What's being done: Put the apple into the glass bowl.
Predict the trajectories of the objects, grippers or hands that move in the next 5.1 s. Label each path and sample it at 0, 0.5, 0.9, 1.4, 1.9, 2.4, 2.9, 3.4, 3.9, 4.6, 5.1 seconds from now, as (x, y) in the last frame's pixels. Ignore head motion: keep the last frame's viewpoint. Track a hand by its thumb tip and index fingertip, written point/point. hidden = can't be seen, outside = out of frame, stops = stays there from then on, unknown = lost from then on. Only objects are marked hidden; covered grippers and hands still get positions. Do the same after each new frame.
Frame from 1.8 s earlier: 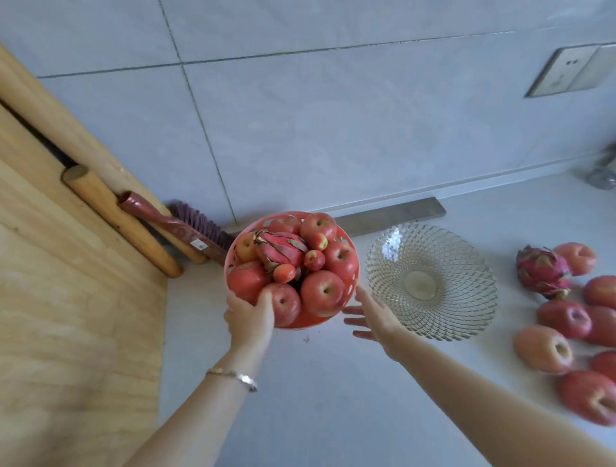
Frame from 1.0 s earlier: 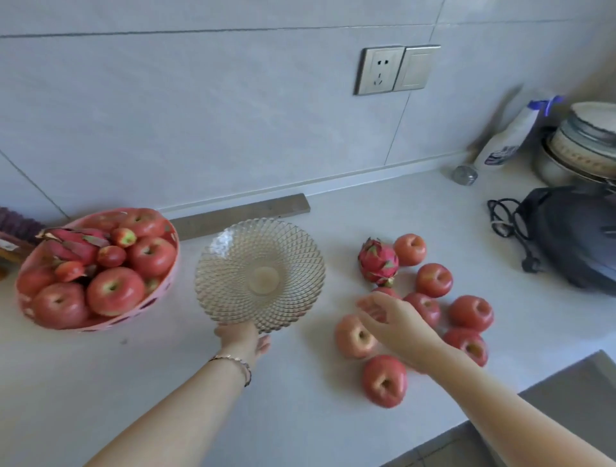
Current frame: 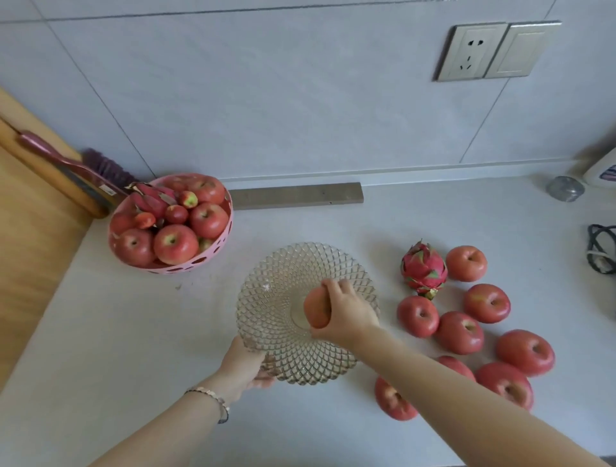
pale red-yellow apple: (321, 306) (306, 302) stops
red apple: (396, 398) (396, 398) (396, 398) (408, 389) (269, 295) (274, 303) stops
red apple: (418, 316) (418, 316) (418, 316) (424, 301) (358, 297) (347, 298) stops
red apple: (460, 332) (460, 332) (460, 332) (460, 332) (460, 332) (460, 332) (460, 332) (460, 332) (459, 329) (504, 321) (390, 321)
red apple: (454, 371) (454, 371) (454, 371) (454, 371) (454, 371) (454, 371) (454, 371) (454, 371) (454, 371) (452, 380) (318, 333)
left hand: (268, 346)/(273, 343) (264, 343)/(260, 335) (349, 332)/(348, 307) (397, 416)/(422, 366) (284, 320)/(277, 270) (284, 326)/(286, 280) (286, 323)/(284, 279) (294, 325)/(291, 273) (324, 309)/(323, 293) (452, 402)/(462, 364) (342, 350)/(322, 304)
right hand: (309, 333)/(322, 280) (292, 328)/(314, 272) (423, 305)/(424, 282) (410, 319)/(427, 280) (349, 320)/(355, 276) (321, 320)/(321, 269) (306, 324)/(304, 273) (332, 323)/(336, 268) (430, 310)/(446, 286) (480, 322)/(506, 302) (372, 338)/(392, 295)

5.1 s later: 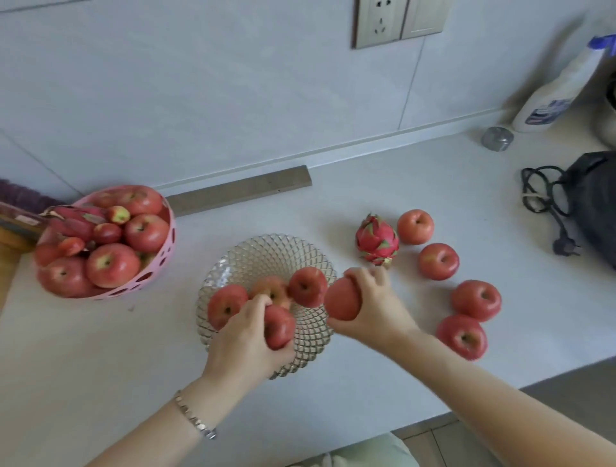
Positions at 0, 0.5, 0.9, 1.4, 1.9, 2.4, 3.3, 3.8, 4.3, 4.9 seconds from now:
red apple: (345, 299) (293, 329) stops
red apple: (274, 326) (255, 342) stops
red apple: (461, 336) (461, 336) (461, 336) (451, 328) (423, 313) (371, 293) (245, 256) (244, 259) stops
red apple: (475, 300) (475, 300) (475, 300) (475, 300) (475, 300) (480, 298) (282, 245) (283, 233) (281, 232) (278, 250)
left hand: (299, 338)/(274, 297) (261, 395)/(256, 342) (266, 348)/(260, 309) (301, 308)/(295, 295) (410, 353)/(410, 281) (389, 320)/(372, 271) (265, 271)/(247, 244) (260, 270)/(241, 238) stops
right hand: (327, 320)/(341, 273) (285, 379)/(290, 329) (293, 369)/(289, 330) (414, 310)/(431, 285) (405, 292)/(416, 294) (456, 301)/(462, 282) (271, 266)/(278, 228) (297, 221)/(273, 217) (267, 232)/(282, 213) (264, 262)/(282, 246)

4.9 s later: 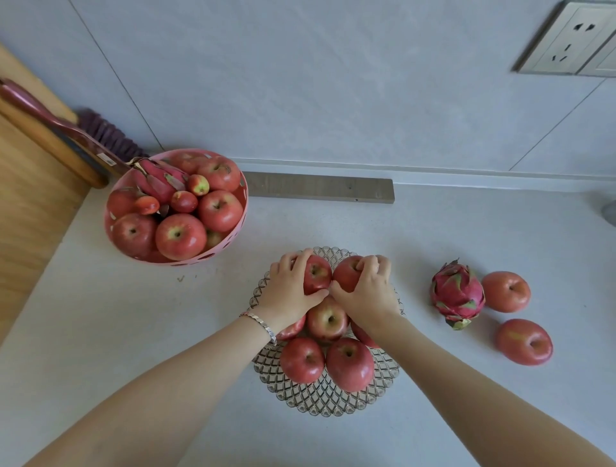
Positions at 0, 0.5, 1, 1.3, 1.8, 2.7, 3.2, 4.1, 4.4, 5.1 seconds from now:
red apple with yellow patch: (524, 342) (524, 342) (524, 342) (524, 342) (523, 336) (426, 303) (350, 275) (325, 299) (319, 300) (312, 312)
orange-red apple: (505, 292) (505, 292) (505, 292) (505, 292) (505, 292) (504, 291) (517, 289) (421, 329) (409, 334) (410, 339)
left hand: (327, 288)/(312, 246) (325, 289)/(312, 247) (323, 288)/(318, 252) (324, 286)/(319, 245) (395, 334)/(386, 286) (448, 339)/(443, 280) (367, 301)/(358, 256) (338, 325)/(333, 266) (339, 320)/(334, 269) (327, 336)/(326, 291)
right hand: (334, 283)/(358, 270) (336, 297)/(349, 256) (343, 291)/(347, 257) (351, 306)/(378, 266) (506, 336)/(526, 307) (520, 292)/(522, 261) (497, 303)/(526, 269) (397, 357)/(421, 302) (385, 361)/(410, 306) (386, 365)/(409, 311)

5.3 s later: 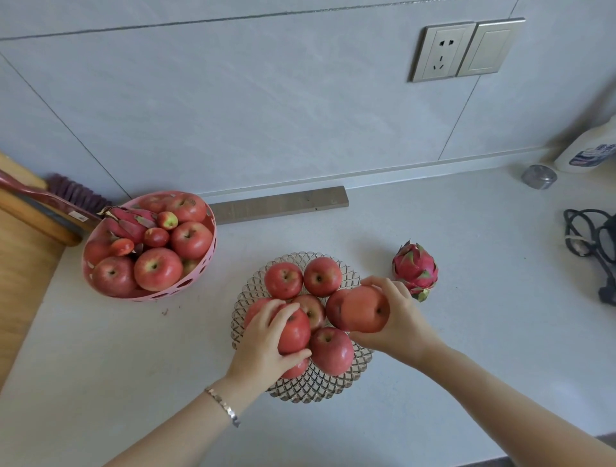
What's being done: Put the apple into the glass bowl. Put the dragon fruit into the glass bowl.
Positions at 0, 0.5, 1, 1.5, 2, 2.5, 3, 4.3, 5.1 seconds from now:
glass bowl: (303, 327) (303, 327) (303, 327) (303, 327) (303, 327) (303, 327) (303, 327) (303, 327) (290, 260)
red apple: (258, 314) (258, 314) (258, 314) (258, 314) (258, 314) (258, 314) (258, 314) (258, 314) (252, 256)
red apple: (341, 309) (341, 309) (341, 309) (341, 309) (341, 309) (341, 309) (341, 309) (341, 309) (335, 246)
red apple: (331, 350) (331, 350) (331, 350) (331, 350) (331, 350) (331, 350) (331, 350) (331, 350) (314, 282)
red apple: (294, 364) (294, 364) (294, 364) (294, 364) (294, 364) (294, 364) (294, 364) (294, 364) (278, 292)
red apple: (284, 280) (284, 280) (284, 280) (284, 280) (284, 280) (284, 280) (284, 280) (284, 280) (260, 217)
red apple: (322, 276) (322, 276) (322, 276) (322, 276) (322, 276) (322, 276) (322, 276) (322, 276) (302, 212)
red apple with yellow patch: (288, 329) (293, 335) (293, 335) (293, 335) (295, 339) (294, 336) (292, 336) (292, 336) (277, 265)
orange-red apple: (365, 309) (322, 276) (294, 278) (294, 287) (292, 290) (295, 288) (293, 288) (293, 288) (276, 225)
dragon fruit: (415, 269) (415, 269) (415, 269) (415, 269) (415, 269) (412, 268) (413, 266) (334, 308) (315, 241)
left hand: (310, 351)/(299, 304) (294, 301)/(284, 269) (303, 298)/(295, 255) (310, 308)/(272, 265) (308, 320)/(277, 269) (305, 316)/(282, 264) (303, 315)/(307, 276) (246, 312)/(222, 299) (246, 272)/(249, 280)
right hand: (351, 336)/(357, 286) (308, 301)/(319, 252) (300, 304)/(297, 261) (309, 302)/(303, 264) (305, 307)/(295, 268) (401, 263)/(426, 255) (410, 252)/(420, 260) (378, 328)/(380, 343) (343, 263)/(334, 288)

